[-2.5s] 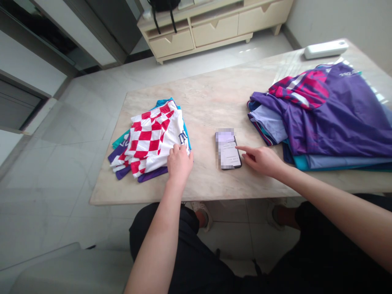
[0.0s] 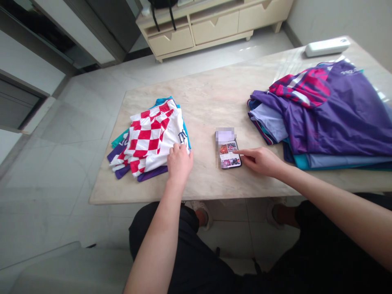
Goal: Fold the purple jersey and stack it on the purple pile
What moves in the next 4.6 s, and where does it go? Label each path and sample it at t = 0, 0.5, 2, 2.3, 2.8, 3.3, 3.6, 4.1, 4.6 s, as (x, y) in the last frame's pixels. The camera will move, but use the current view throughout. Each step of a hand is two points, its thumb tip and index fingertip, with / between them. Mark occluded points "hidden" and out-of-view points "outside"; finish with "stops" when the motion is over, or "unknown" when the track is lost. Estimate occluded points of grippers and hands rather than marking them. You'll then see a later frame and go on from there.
right hand: (243, 158)/(233, 154) (243, 158)/(234, 154) (243, 160)/(233, 159) (243, 160)/(232, 158) (237, 159)/(227, 142) (240, 152)/(232, 139) (243, 150)/(235, 139) stops

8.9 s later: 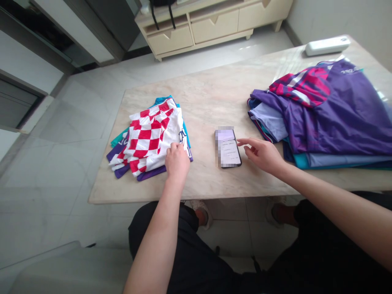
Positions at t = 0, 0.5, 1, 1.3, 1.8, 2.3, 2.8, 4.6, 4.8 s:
red and white checkered jersey: (154, 137) (154, 138) (154, 137) (155, 137) (155, 137) (155, 137) (155, 137) outside (249, 240)
left hand: (183, 152)/(184, 147) (185, 152)/(184, 149) (187, 152)/(186, 151) (187, 152)/(187, 151) (186, 151)/(187, 152) (188, 152)/(188, 152) (188, 152)/(188, 152) (249, 225)/(249, 220) (253, 216)/(246, 206)
right hand: (247, 149)/(237, 144) (243, 154)/(234, 148) (243, 154)/(234, 150) (244, 154)/(239, 156) (244, 157)/(239, 159) (243, 157)/(236, 159) (244, 154)/(236, 156) (236, 248)/(223, 237) (244, 219)/(232, 212)

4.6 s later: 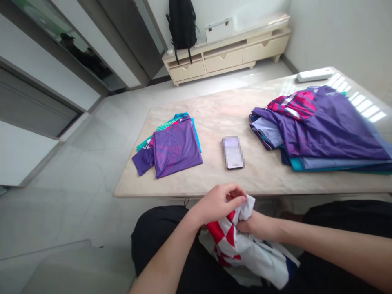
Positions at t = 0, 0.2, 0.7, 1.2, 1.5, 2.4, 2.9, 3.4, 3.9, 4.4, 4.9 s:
red and white checkered jersey: (244, 243) (247, 216) (262, 210) (263, 192) (265, 191) (255, 208) (252, 208) (253, 200) (254, 195) (254, 195) (251, 193)
left hand: (247, 202)/(248, 202) (253, 203)/(247, 197) (269, 189)/(266, 194) (284, 184)/(280, 179) (281, 193)/(285, 182) (264, 196)/(252, 198) (240, 200)/(230, 199) (224, 194)/(220, 196) (221, 186)/(222, 187) (226, 180)/(221, 187) (215, 175)/(218, 171)
right hand: (239, 230)/(227, 222) (246, 210)/(236, 205) unknown

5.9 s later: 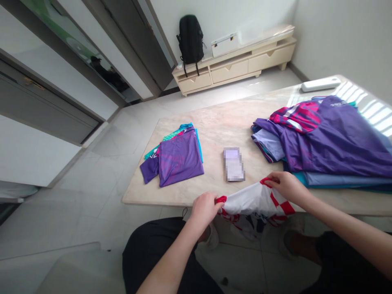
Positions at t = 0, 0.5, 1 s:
left hand: (222, 203)/(216, 207) (219, 189)/(222, 192) (215, 188)/(219, 183)
right hand: (263, 181)/(265, 184) (263, 189)/(262, 191) (268, 180)/(267, 182)

